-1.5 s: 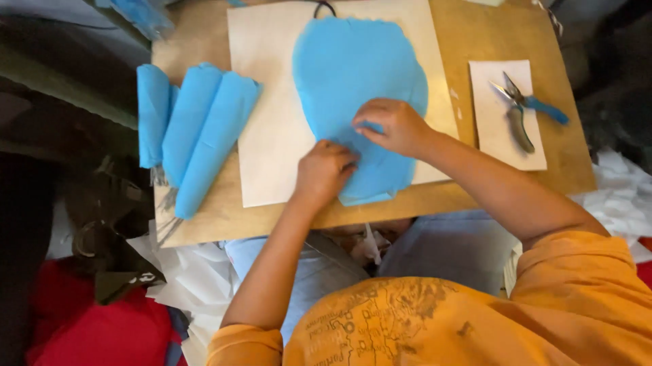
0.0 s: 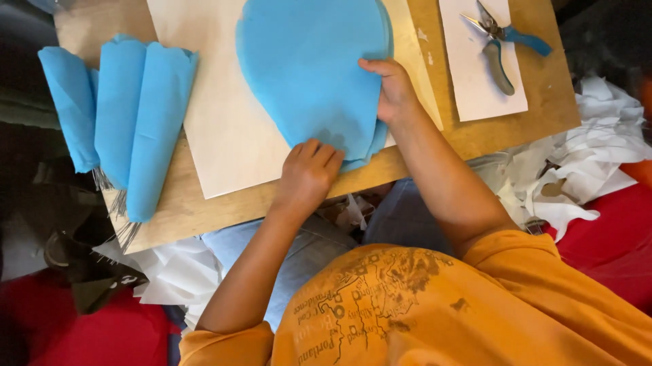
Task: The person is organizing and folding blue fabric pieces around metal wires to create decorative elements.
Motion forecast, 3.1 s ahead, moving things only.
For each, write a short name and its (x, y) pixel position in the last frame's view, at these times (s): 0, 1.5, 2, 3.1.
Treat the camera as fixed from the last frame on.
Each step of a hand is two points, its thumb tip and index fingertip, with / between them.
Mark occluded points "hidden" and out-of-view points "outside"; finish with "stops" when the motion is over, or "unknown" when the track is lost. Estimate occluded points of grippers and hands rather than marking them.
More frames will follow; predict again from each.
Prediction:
stack of flat blue petal-shaped fabric: (316, 66) (325, 85) (333, 91) (333, 82)
left hand: (329, 154)/(338, 154) (326, 151)/(327, 151) (330, 152)/(329, 153) (333, 148)/(334, 141)
right hand: (359, 64)/(346, 56) (380, 75)/(379, 54) (360, 184)/(370, 165) (346, 141)/(352, 135)

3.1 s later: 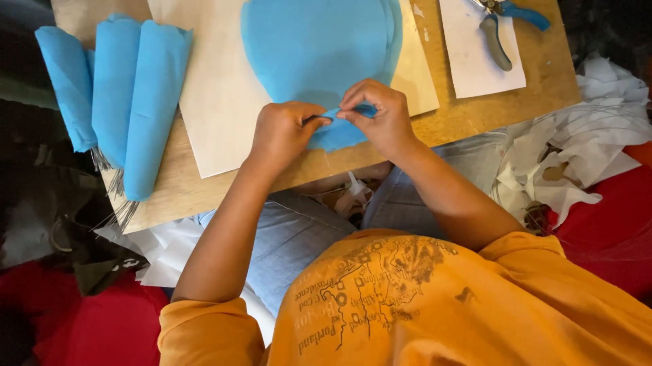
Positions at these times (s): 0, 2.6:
left hand: (324, 122)/(325, 115) (335, 133)/(348, 121)
right hand: (336, 113)/(341, 106) (367, 81)/(367, 69)

